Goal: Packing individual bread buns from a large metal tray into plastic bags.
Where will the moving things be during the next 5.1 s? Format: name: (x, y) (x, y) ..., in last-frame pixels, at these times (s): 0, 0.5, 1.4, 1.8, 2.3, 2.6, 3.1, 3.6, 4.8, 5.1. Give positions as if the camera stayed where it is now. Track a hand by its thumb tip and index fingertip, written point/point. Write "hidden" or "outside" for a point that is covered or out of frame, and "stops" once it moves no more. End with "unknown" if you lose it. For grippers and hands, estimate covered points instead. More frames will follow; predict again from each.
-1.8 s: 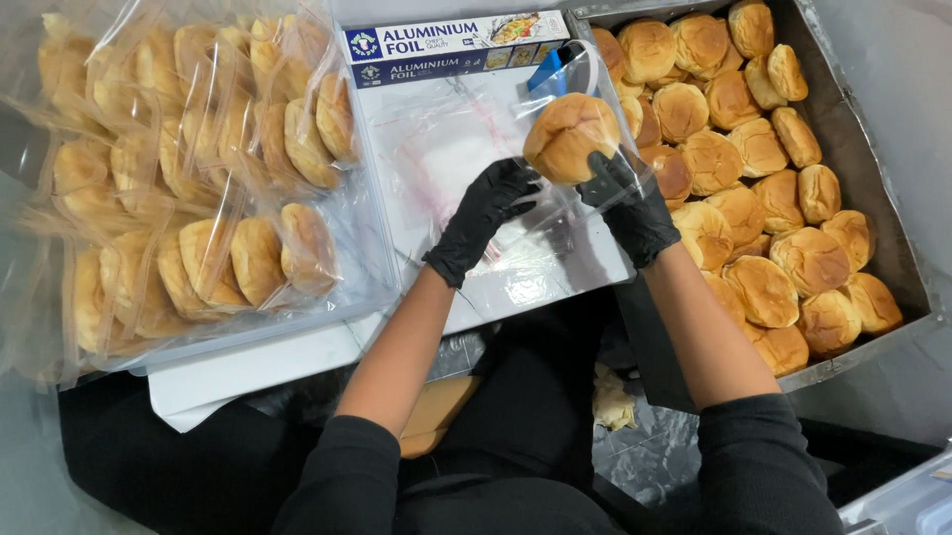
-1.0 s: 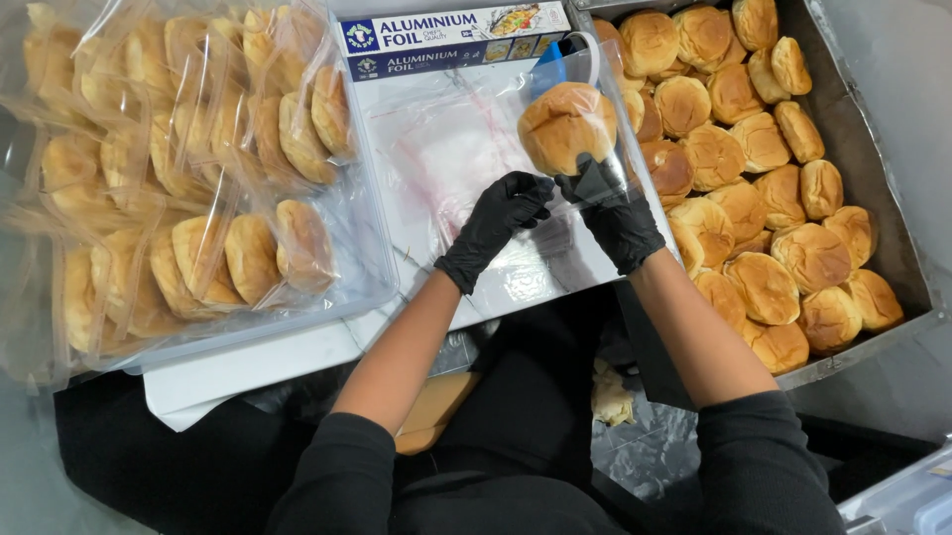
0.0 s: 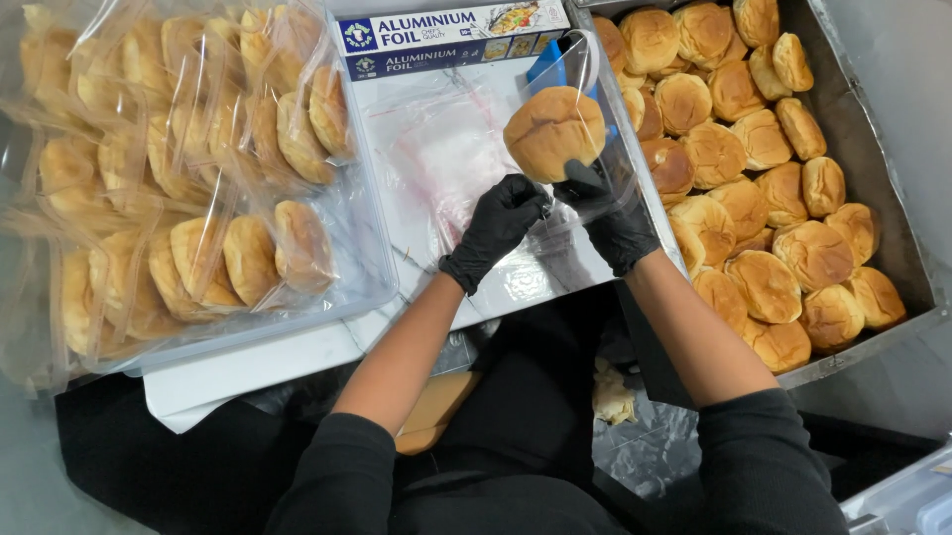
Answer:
bread bun in clear plastic bag: (556, 134) (558, 134) (548, 151) (542, 157) (528, 157) (529, 160) (543, 172) (542, 180) (502, 154) (525, 161)
left hand: (548, 196)/(542, 196) (548, 209)/(544, 194) (527, 167)/(505, 130) (531, 165)/(506, 125) (518, 155)/(499, 132) (519, 150)/(504, 133) (529, 164)/(520, 151) (533, 167)/(525, 147) (492, 150)/(482, 138) (525, 181)/(504, 133)
right hand: (573, 152)/(575, 135) (575, 149)/(585, 123) (597, 155)/(608, 127) (563, 166)/(578, 124) (593, 151)/(605, 129) (592, 161)/(600, 129) (605, 157)/(612, 156) (607, 156)/(599, 156) (521, 201)/(538, 175) (543, 164)/(554, 136)

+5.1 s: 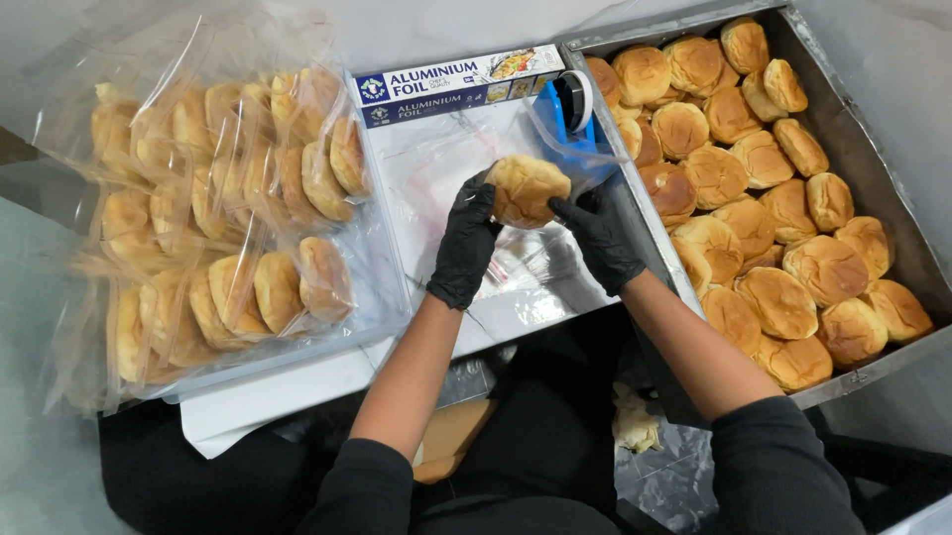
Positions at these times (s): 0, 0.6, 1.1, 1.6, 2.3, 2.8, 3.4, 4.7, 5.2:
bread bun in clear plastic bag: (527, 190) (482, 236) (475, 243) (485, 249) (482, 247) (477, 245) (509, 218) (497, 210) (499, 209)
left hand: (529, 209)/(507, 167) (487, 248)/(451, 213) (480, 253)/(450, 228) (489, 263)/(457, 239) (483, 256)/(452, 232) (481, 253)/(452, 234) (503, 216)/(478, 189) (452, 190)/(462, 178) (452, 192)/(466, 181)
right hand: (542, 192)/(552, 166) (500, 228)/(501, 194) (515, 226)/(516, 212) (534, 197)/(530, 182) (523, 202)/(522, 198) (513, 222)/(513, 215) (516, 209)/(529, 202) (535, 172)/(523, 173) (545, 171)/(535, 173)

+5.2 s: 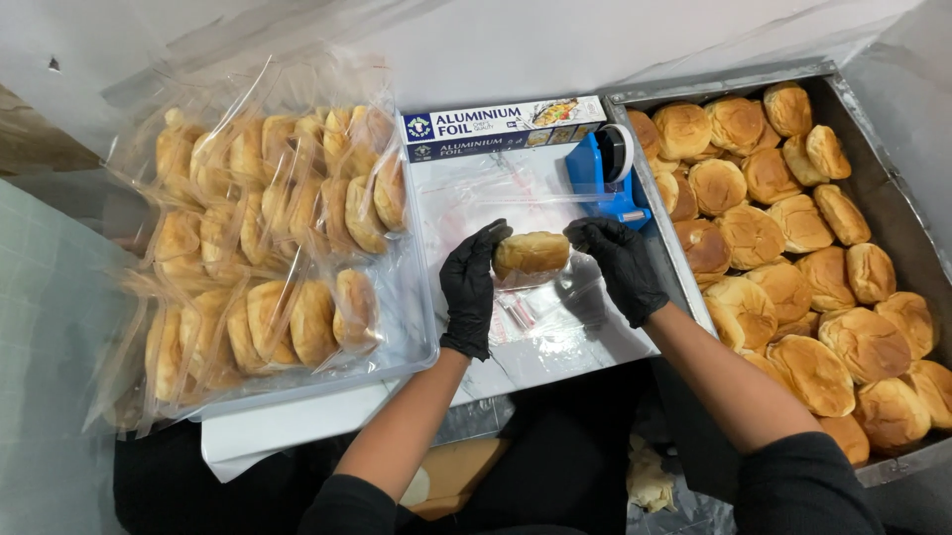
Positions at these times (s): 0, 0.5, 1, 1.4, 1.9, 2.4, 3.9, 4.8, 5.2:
bread bun in clear plastic bag: (531, 256) (531, 250) (526, 251) (526, 251) (528, 253) (537, 248) (527, 239) (558, 231) (559, 230)
left hand: (487, 236)/(501, 226) (488, 234)/(499, 230) (482, 234)/(494, 228) (479, 233)/(495, 230) (480, 232)/(484, 221) (485, 238)/(486, 232) (516, 243)/(490, 220) (505, 245)/(494, 232) (493, 235)/(486, 229)

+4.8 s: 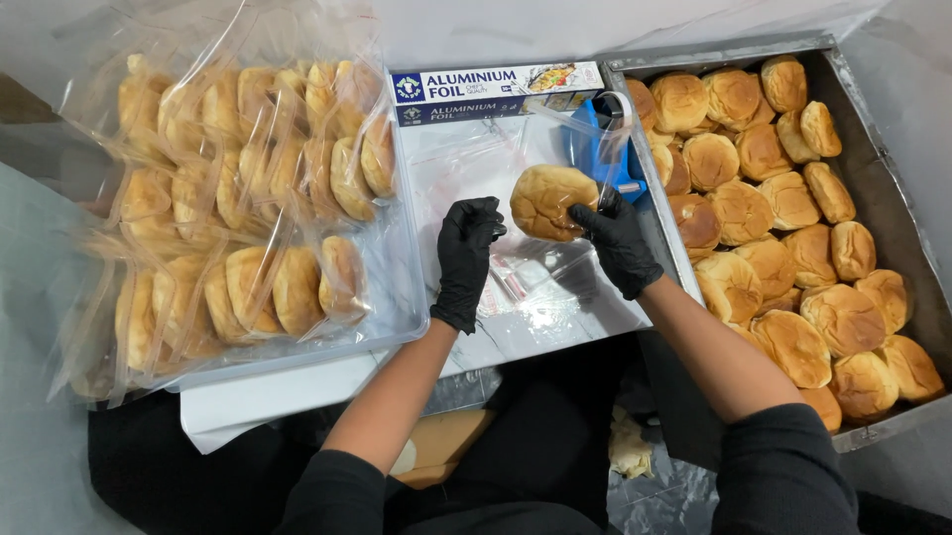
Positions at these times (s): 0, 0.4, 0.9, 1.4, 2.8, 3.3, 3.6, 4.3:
bread bun in clear plastic bag: (553, 202) (555, 201) (561, 195) (548, 215) (526, 211) (514, 203) (511, 201) (530, 216)
right hand: (567, 206)/(570, 183) (568, 202)/(570, 178) (574, 195)/(577, 171) (559, 217)/(567, 190) (587, 191)/(588, 184) (565, 220)/(569, 196) (557, 228)/(561, 224) (548, 222)/(546, 200)

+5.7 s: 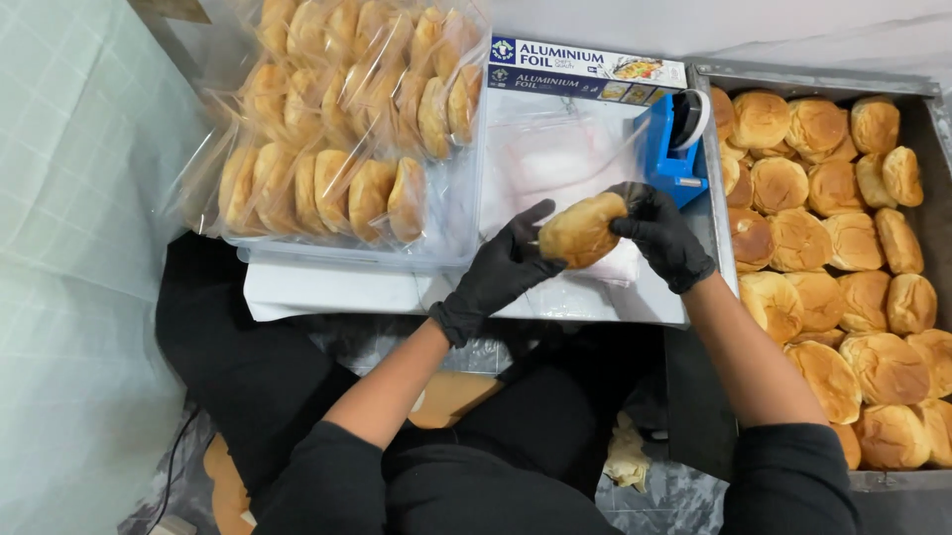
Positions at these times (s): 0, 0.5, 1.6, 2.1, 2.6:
bread bun in clear plastic bag: (582, 230) (438, 182) (419, 200) stops
left hand: (560, 267)/(541, 202) (449, 224)/(435, 214) (415, 209)/(394, 170) (418, 195)/(402, 173) (412, 255)/(413, 235)
right hand: (608, 224)/(618, 204) (459, 162)/(452, 126) (451, 207)/(447, 181) (427, 243)/(440, 177) (418, 243)/(430, 177)

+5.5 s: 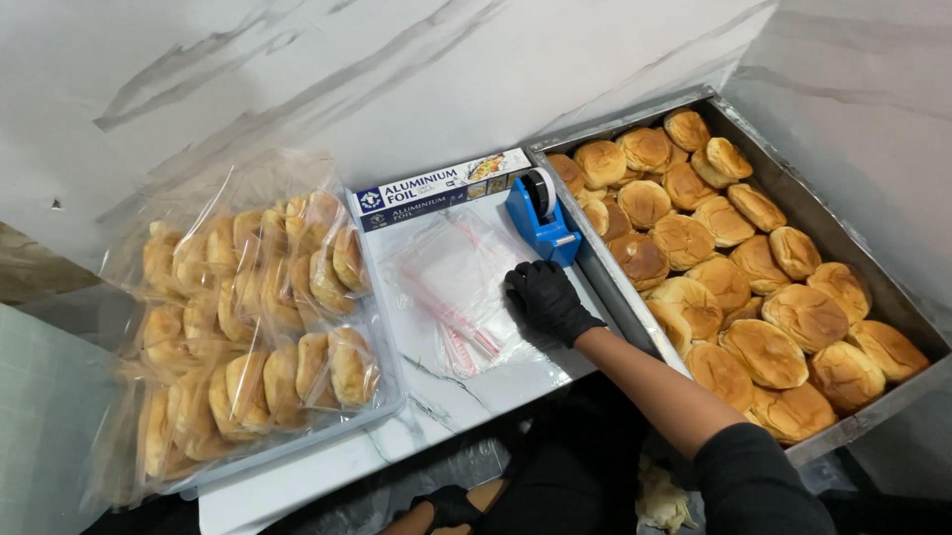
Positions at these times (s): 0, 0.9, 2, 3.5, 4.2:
empty clear plastic bag: (469, 290) (479, 297) (489, 316) (496, 316) (511, 328)
left hand: outside/(472, 517) (523, 418)/(534, 398) (478, 316)/(465, 293) (465, 310)/(459, 294) (482, 324)/(475, 322)
right hand: (507, 294)/(506, 280) (475, 281)/(464, 261) (506, 305)/(490, 315) (503, 290)/(503, 274) (522, 280)/(522, 272)

